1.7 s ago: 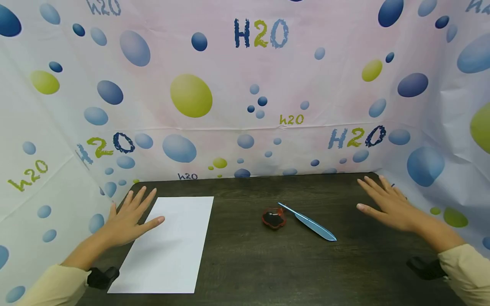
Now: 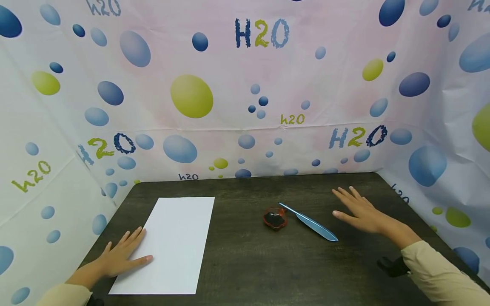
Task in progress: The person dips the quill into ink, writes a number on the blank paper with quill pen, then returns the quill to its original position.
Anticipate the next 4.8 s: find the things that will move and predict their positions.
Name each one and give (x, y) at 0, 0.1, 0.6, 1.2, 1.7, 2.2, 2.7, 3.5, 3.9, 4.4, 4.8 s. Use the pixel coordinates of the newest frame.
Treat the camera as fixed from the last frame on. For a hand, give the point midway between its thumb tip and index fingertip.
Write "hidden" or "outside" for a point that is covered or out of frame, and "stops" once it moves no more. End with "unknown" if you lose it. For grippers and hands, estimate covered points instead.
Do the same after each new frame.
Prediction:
blue feather quill pen: (310, 224) (310, 224) (310, 224) (310, 224) (310, 224) (310, 223) (310, 224) (308, 226) (302, 223) (306, 217) (309, 199)

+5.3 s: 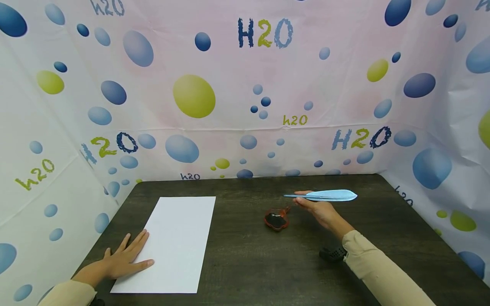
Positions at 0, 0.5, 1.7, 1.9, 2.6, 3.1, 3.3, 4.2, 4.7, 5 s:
blue feather quill pen: (319, 196) (318, 199) (307, 203) (304, 202) (302, 201) stops
right hand: (295, 197) (293, 201) (283, 215) (282, 217) stops

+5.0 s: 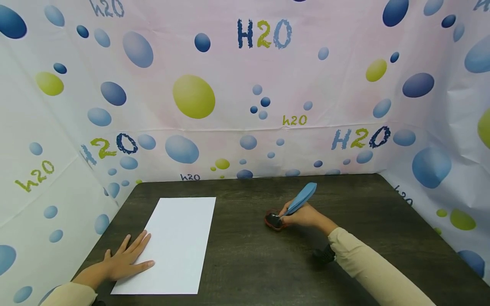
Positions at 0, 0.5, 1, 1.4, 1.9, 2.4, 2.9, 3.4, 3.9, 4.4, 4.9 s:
blue feather quill pen: (299, 201) (297, 200) (295, 200) (294, 196) (280, 201) (262, 206) (241, 212) (223, 216) (212, 216) (209, 215) (206, 218)
right hand: (280, 220) (281, 219) (280, 219) (274, 212) (256, 211) (242, 215) (223, 216) (208, 219) (197, 218) (194, 217) (192, 220)

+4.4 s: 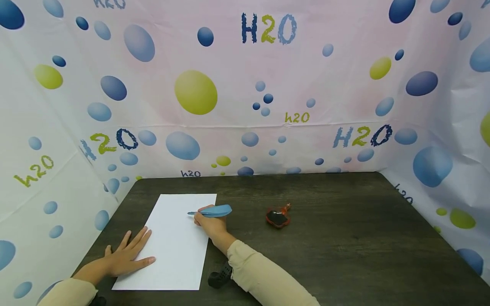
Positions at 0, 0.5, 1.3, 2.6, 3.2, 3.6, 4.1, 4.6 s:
blue feather quill pen: (211, 212) (208, 215) (206, 213) (205, 214) (201, 216) (199, 217) (196, 219) (195, 220)
right hand: (195, 214) (193, 217) (194, 215) (194, 216) (189, 219) (186, 221) (183, 225) (182, 228)

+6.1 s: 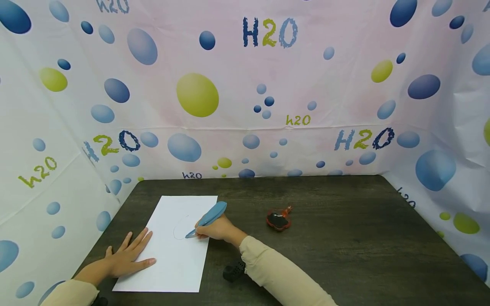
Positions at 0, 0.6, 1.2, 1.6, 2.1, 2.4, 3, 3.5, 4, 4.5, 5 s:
blue feather quill pen: (206, 219) (210, 216) (211, 215) (209, 215) (204, 217) (202, 218) (198, 222) (194, 224) (194, 225) (195, 225) (200, 220)
right hand: (195, 231) (199, 228) (199, 224) (197, 222) (192, 223) (191, 225) (185, 228) (182, 232) (181, 233) (181, 233) (185, 226)

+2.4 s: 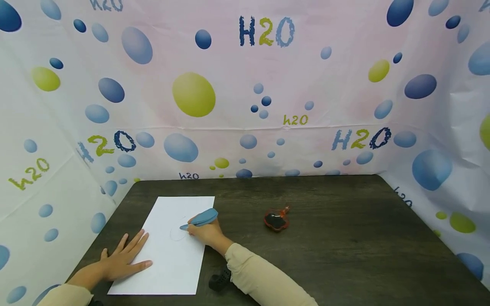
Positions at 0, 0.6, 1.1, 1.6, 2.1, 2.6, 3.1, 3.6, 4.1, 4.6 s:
blue feather quill pen: (199, 219) (195, 223) (191, 226) (190, 227) (191, 226) (197, 221) (211, 212) (230, 201) (241, 204) (245, 209)
right hand: (187, 226) (182, 229) (179, 233) (177, 235) (178, 234) (181, 227) (193, 216) (214, 204) (228, 198) (238, 198)

